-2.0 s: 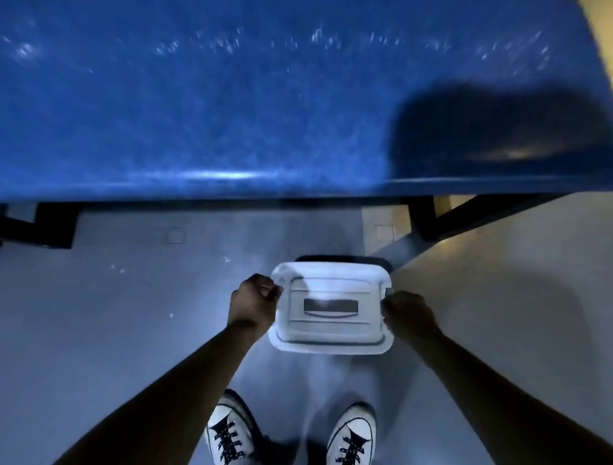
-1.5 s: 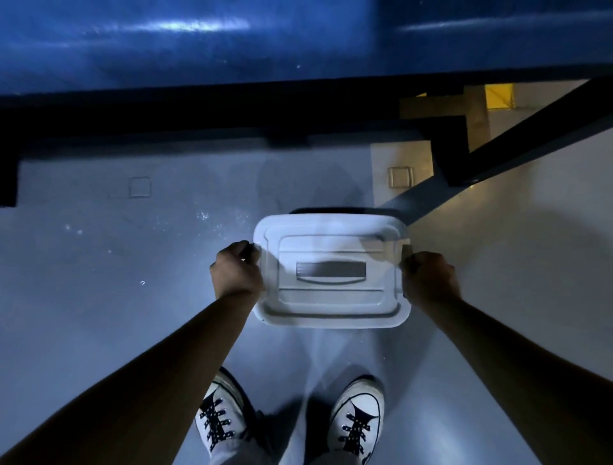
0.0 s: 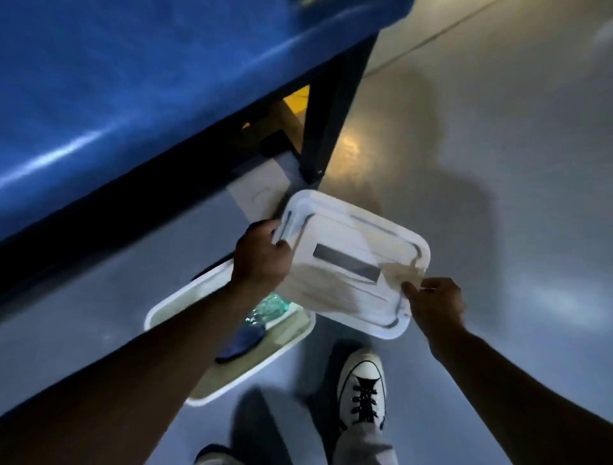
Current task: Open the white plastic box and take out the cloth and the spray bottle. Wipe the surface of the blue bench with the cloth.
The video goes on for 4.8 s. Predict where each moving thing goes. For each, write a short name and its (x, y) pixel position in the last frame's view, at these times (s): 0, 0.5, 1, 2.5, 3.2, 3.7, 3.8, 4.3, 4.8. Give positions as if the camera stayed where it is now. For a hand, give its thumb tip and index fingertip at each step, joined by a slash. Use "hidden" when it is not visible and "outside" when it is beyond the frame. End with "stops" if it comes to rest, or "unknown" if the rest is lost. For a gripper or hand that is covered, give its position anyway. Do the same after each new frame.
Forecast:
white plastic box lid: (348, 264) (361, 257) (360, 255) (360, 255) (360, 255) (360, 255) (360, 255) (364, 257) (390, 243)
blue cloth: (243, 340) (243, 340) (243, 340) (225, 324) (302, 371) (308, 374) (303, 378) stops
green spray bottle: (270, 308) (270, 308) (270, 308) (257, 310) (337, 353) (340, 353) (344, 356) stops
left hand: (282, 240)/(280, 221) (317, 232)/(318, 219) (278, 239)/(278, 230) (204, 351)/(204, 333) (298, 406)/(291, 388) (303, 369)/(298, 354) (304, 334)/(304, 323) (336, 251)/(319, 226) (331, 229)/(318, 214)
right hand: (400, 284)/(407, 292) (399, 291)/(395, 291) (362, 278)/(358, 269) (251, 324)/(257, 311) (339, 373)/(342, 358) (363, 383)/(351, 343) (378, 365)/(368, 333) (399, 286)/(399, 288) (432, 274)/(428, 274)

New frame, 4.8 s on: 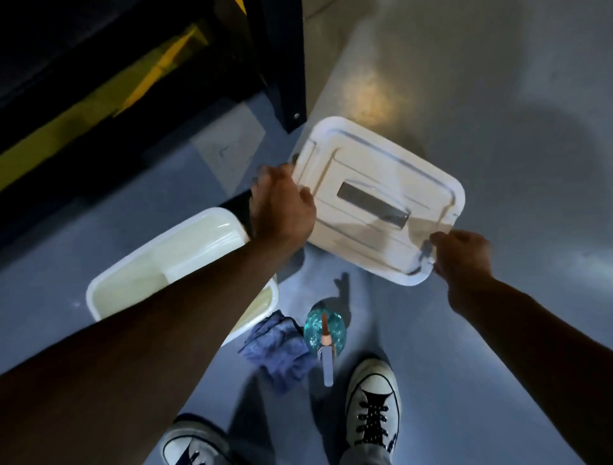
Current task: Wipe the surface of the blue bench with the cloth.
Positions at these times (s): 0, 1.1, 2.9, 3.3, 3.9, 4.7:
white plastic box lid: (374, 203) (208, 283) (228, 261) stops
blue cloth: (280, 350) (280, 350) hidden hidden hidden outside
left hand: (304, 186)/(292, 167) (121, 342)/(118, 343) unknown
right hand: (432, 244)/(428, 244) (249, 258)/(254, 244) unknown

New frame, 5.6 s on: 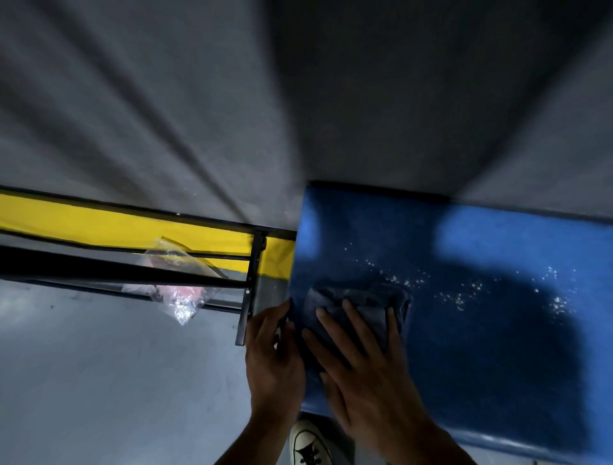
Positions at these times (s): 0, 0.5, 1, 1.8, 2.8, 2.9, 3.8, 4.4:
blue cloth: (359, 314) (356, 207) (417, 338) (442, 226) (518, 260) (521, 238) (505, 274) (560, 247)
left hand: (287, 322)/(291, 300) (287, 323)/(291, 301) (287, 325)/(291, 300) (355, 325)/(350, 291) (385, 333)/(377, 294) (388, 334)/(378, 295) (468, 353)/(455, 302) (476, 356)/(461, 302)
right hand: (324, 376)/(312, 332) (317, 240)/(319, 212) (364, 376)/(372, 352) (413, 261)/(399, 226) (493, 306)/(471, 264) (490, 278)/(474, 237) (480, 323)/(461, 278) (522, 279)/(511, 238)

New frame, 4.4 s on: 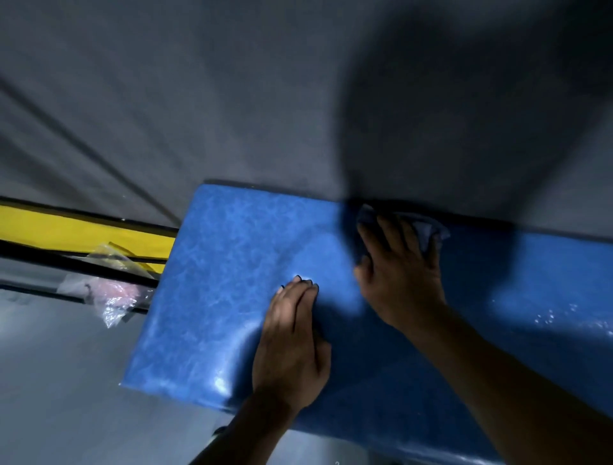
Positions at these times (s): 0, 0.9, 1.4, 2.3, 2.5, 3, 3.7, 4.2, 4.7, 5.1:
blue cloth: (402, 235) (447, 326) (407, 224) (525, 369) (513, 302) (598, 315) outside outside outside outside
left hand: (316, 337)/(312, 286) (336, 332)/(333, 295) (341, 338)/(332, 294) (455, 383)/(454, 335) (452, 386)/(451, 334) (455, 378)/(454, 335) (539, 395)/(524, 348) (539, 398)/(520, 346) (550, 398)/(524, 347) outside
right hand: (368, 265)/(368, 229) (423, 378)/(409, 318) (376, 252)/(376, 221) (484, 412)/(473, 357) (487, 345)/(465, 295) (549, 351)/(544, 299) (607, 455)/(582, 387) (587, 301)/(560, 260) outside outside

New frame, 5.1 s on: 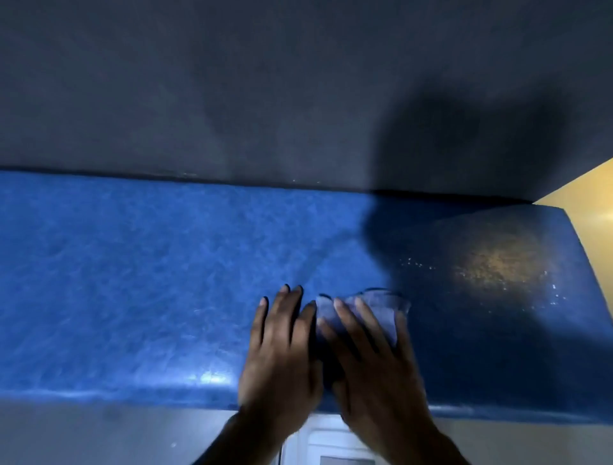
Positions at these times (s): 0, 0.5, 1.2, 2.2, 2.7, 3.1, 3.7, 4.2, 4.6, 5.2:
blue cloth: (363, 319) (411, 225) (493, 355) (540, 268) (595, 368) (574, 245) outside outside outside (609, 248)
left hand: (306, 353)/(304, 307) (313, 345)/(308, 304) (361, 345)/(356, 311) (408, 334)/(410, 308) (483, 338)/(478, 311) (483, 344)/(472, 306) (484, 348)/(474, 310) (485, 344)/(480, 309) (502, 336)/(483, 307) (542, 348)/(522, 307)
right hand: (338, 374)/(327, 318) (376, 249)/(367, 216) (450, 409)/(433, 350) (478, 296)/(470, 263) (551, 410)/(517, 364) (531, 279)/(499, 243) (553, 287)/(555, 255) (605, 437)/(611, 406) (612, 424)/(587, 385) (564, 262)/(558, 227)

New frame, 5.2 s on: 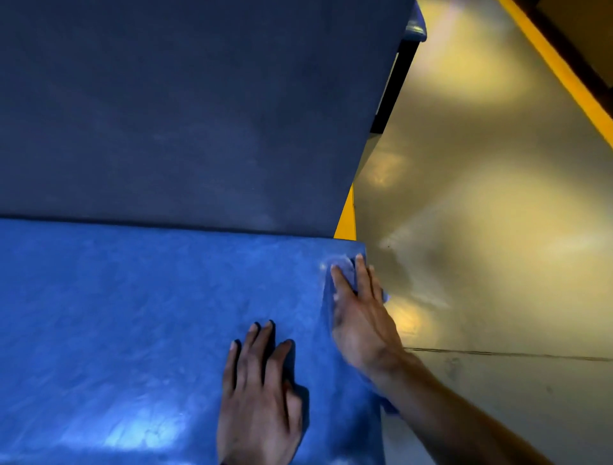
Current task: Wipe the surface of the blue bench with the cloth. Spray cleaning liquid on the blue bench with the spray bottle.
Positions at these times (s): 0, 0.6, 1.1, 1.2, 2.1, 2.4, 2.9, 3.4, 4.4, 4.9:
blue cloth: (351, 283) (358, 341) outside outside outside outside outside stops
left hand: (288, 389)/(284, 344) (288, 392)/(286, 347) (276, 422)/(279, 377) outside/(271, 415) outside outside outside outside unknown
right hand: (339, 296)/(339, 261) (337, 317)/(367, 287) outside outside outside outside outside outside unknown

